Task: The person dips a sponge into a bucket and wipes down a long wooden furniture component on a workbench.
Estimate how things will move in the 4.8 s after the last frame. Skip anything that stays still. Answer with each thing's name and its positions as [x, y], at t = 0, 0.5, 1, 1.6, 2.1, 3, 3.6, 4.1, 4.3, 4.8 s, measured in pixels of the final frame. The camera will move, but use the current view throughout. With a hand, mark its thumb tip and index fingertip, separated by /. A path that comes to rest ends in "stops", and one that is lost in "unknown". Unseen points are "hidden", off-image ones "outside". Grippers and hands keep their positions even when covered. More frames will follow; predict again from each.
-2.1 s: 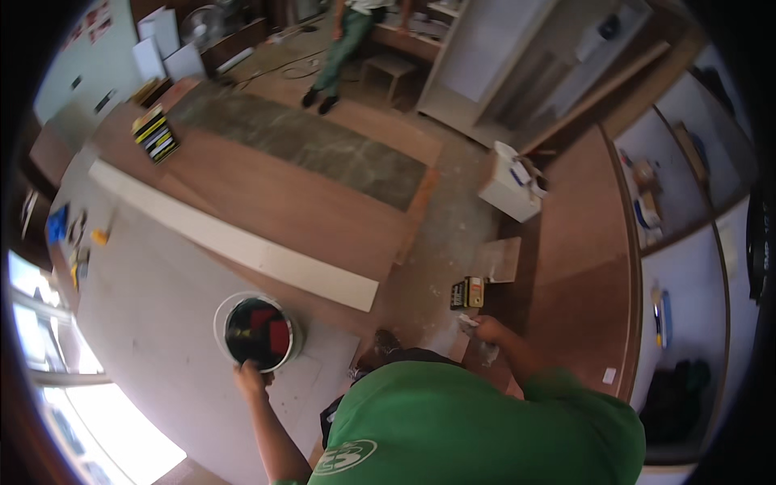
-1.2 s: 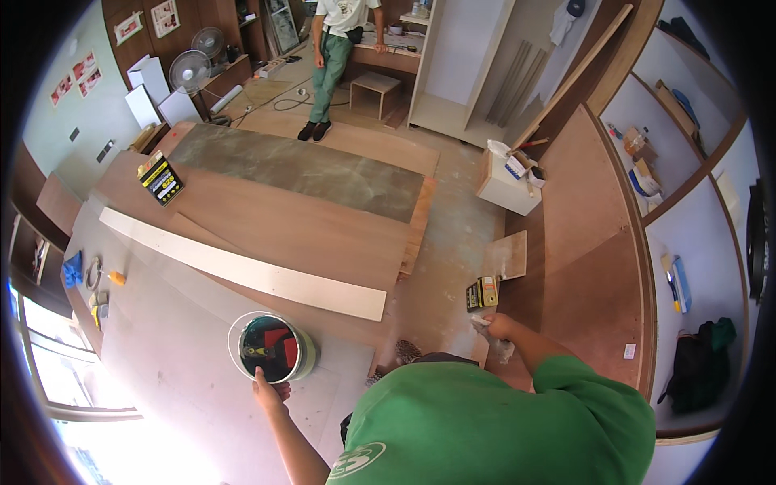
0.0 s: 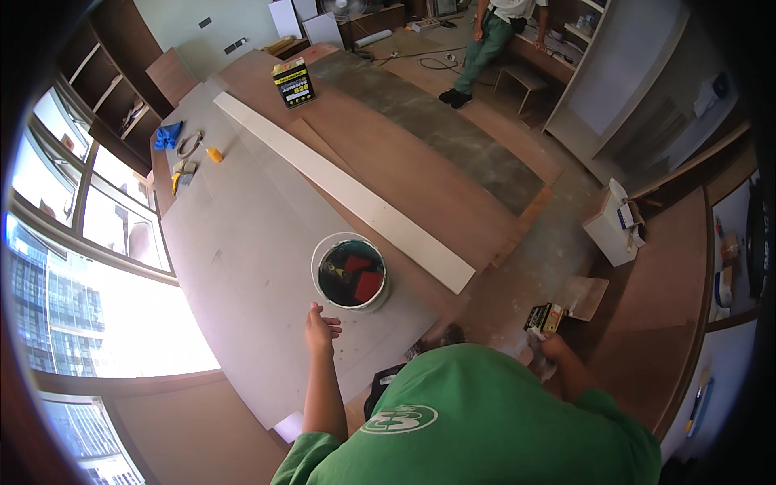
stained white rag: [537, 352] [540, 348] [544, 349] [547, 364] [541, 359] [541, 362] [537, 363] [536, 361] stops
left hand: [312, 305]/[323, 309] [306, 308]/[320, 313] [363, 264]/[360, 265] [371, 271]/[369, 272] [373, 274]/[371, 275] [370, 282]/[368, 285] stops
right hand: [532, 344]/[530, 340] [539, 347]/[534, 341] [542, 346]/[538, 339] [548, 370]/[542, 362] [537, 359]/[537, 353] [539, 364]/[537, 356] [536, 362]/[534, 356] stops

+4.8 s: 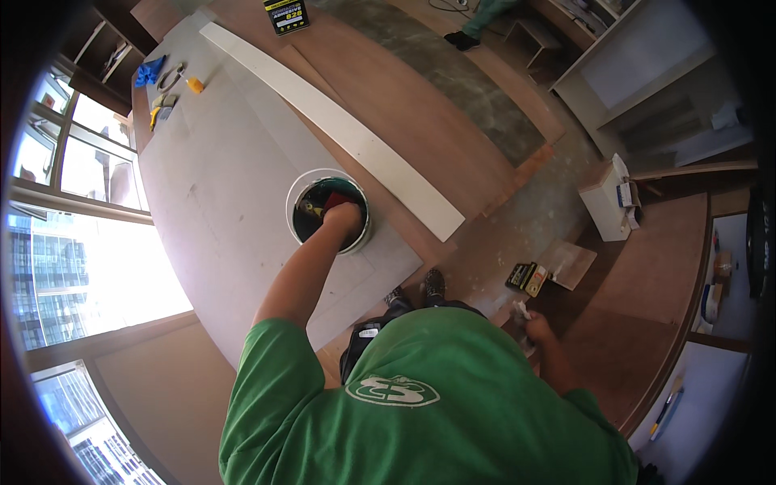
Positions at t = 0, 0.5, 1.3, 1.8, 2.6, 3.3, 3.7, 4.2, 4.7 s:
red plastic scraper: hidden [340, 213] [330, 210] [326, 208] [350, 242] [338, 223] [343, 225] [317, 214] [443, 213]
stained white rag: [521, 320] [524, 319] [530, 310] [529, 311] [528, 307] [514, 256] [517, 250] stops
left hand: [351, 217]/[350, 220] [329, 216]/[325, 215] [312, 221]/[316, 231] [314, 223]/[314, 229] [328, 257]/[329, 249] [317, 243]/[317, 235] [319, 242]/[319, 234] [312, 235]/[310, 234] [427, 225]/[431, 217]
right hand: [516, 322]/[515, 315] [520, 323]/[520, 315] [528, 314]/[526, 304] [527, 314]/[526, 304] [525, 311]/[522, 301] [534, 249]/[526, 230] [534, 241]/[525, 225] [533, 249]/[525, 234] [536, 242]/[525, 231]

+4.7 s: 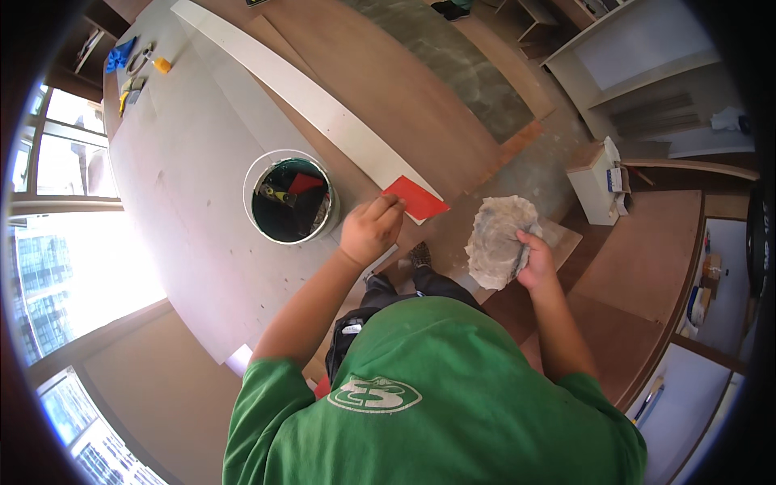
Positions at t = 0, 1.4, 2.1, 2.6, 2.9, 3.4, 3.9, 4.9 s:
red plastic scraper: [416, 199] [401, 191] stops
stained white rag: [500, 240] [416, 211] [419, 204] [419, 204] [410, 190] stops
left hand: [397, 213]/[401, 205] [394, 198]/[388, 209] [396, 195]/[389, 207] [408, 207]/[392, 186] [409, 208]/[393, 187] unknown
right hand: [519, 233]/[508, 218] [408, 209]/[405, 198] [413, 197]/[413, 189] [414, 198]/[414, 189] [407, 182]/[405, 174] [406, 185]/[404, 178] [411, 186]/[408, 179] [415, 190]/[406, 179]

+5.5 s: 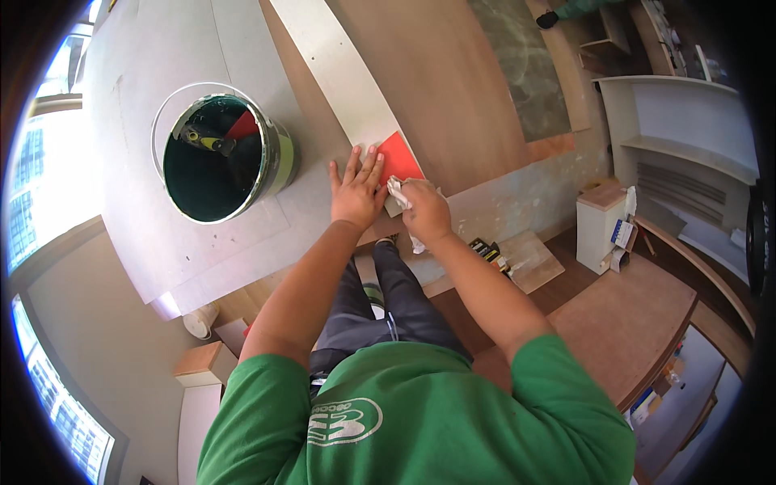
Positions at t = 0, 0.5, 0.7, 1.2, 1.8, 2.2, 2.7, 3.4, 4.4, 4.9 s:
red plastic scraper: [398, 160] [392, 158] [389, 157] [385, 164] [386, 164] [387, 165] [387, 163] [397, 161] [384, 148] [351, 141]
stained white rag: [404, 201] [409, 180] [408, 184] [394, 153] [395, 166] [398, 166] [399, 162] [466, 220] [468, 237] [412, 207]
left hand: [386, 186]/[379, 153] [391, 186]/[379, 152] [390, 186]/[379, 154] [388, 187]/[380, 153] [389, 189]/[378, 156] [387, 189]/[379, 154] [389, 189]/[380, 155] [388, 190]/[375, 150] [372, 169]/[372, 158] [337, 154]/[341, 153]
right hand: [406, 199]/[400, 183] [411, 180]/[413, 167] [407, 183]/[408, 171] [391, 149]/[391, 134] [397, 164]/[395, 152] [399, 160]/[394, 142] [397, 156]/[394, 138] [483, 198]/[484, 188] [485, 220]/[484, 208] [413, 189]/[418, 183]

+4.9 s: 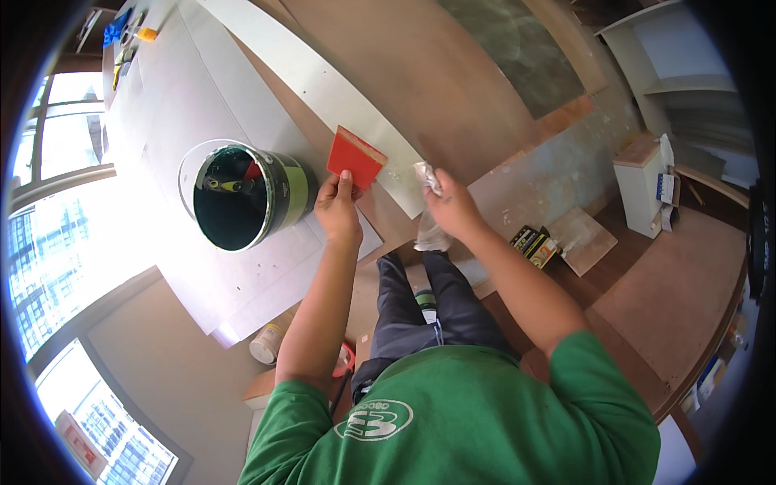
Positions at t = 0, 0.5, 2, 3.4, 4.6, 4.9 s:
red plastic scraper: [355, 158] [338, 182] [392, 160] stops
stained white rag: [429, 206] [362, 138] [417, 182] [422, 183] [411, 182] [412, 187]
left hand: [345, 173]/[350, 171] [320, 212]/[325, 199] [381, 170]/[376, 181] [389, 164]/[384, 176] [398, 187]/[382, 160] [398, 185]/[379, 158]
right hand: [426, 188]/[430, 182] [357, 150]/[353, 142] [414, 203]/[394, 185] [419, 178]/[409, 160] [403, 167]/[403, 159] [405, 171]/[406, 168]

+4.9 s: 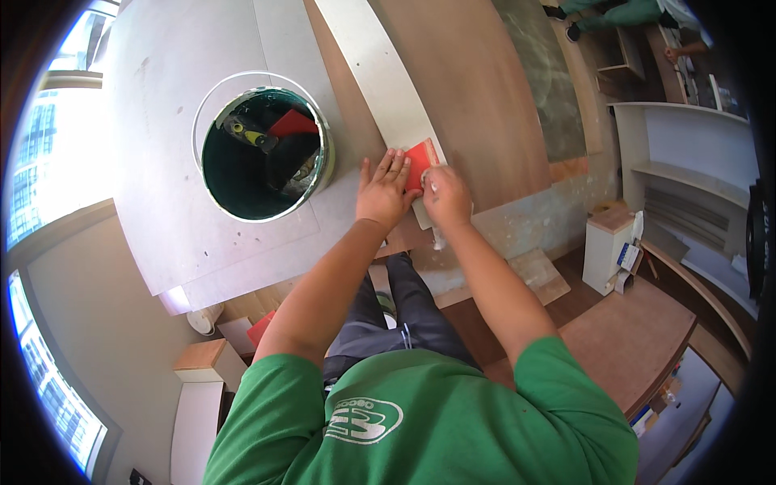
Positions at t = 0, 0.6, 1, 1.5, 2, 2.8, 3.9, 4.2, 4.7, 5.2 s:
red plastic scraper: [420, 164] [422, 165] [422, 166] [427, 163] [425, 163] [427, 167] [434, 160] stops
stained white rag: [430, 198] [437, 177] [439, 177] [438, 198] [437, 200] [445, 206] [449, 202] [447, 200] [453, 206] [447, 197]
left hand: [417, 191]/[406, 158] [420, 190]/[409, 158] [422, 190]/[411, 158] [422, 190]/[413, 156] [420, 189]/[415, 158] [423, 193]/[418, 161] [430, 188]/[431, 158] [429, 186]/[429, 157] [428, 187]/[429, 158] [432, 182]/[429, 156]
right hand: [429, 179]/[431, 177] [433, 165]/[431, 154] [436, 165]/[436, 159] [435, 195]/[437, 191] [436, 187]/[438, 184] [442, 185]/[446, 184] [449, 175]/[455, 174] [444, 184]/[450, 180] [455, 182]/[461, 181] [449, 179]/[454, 178]

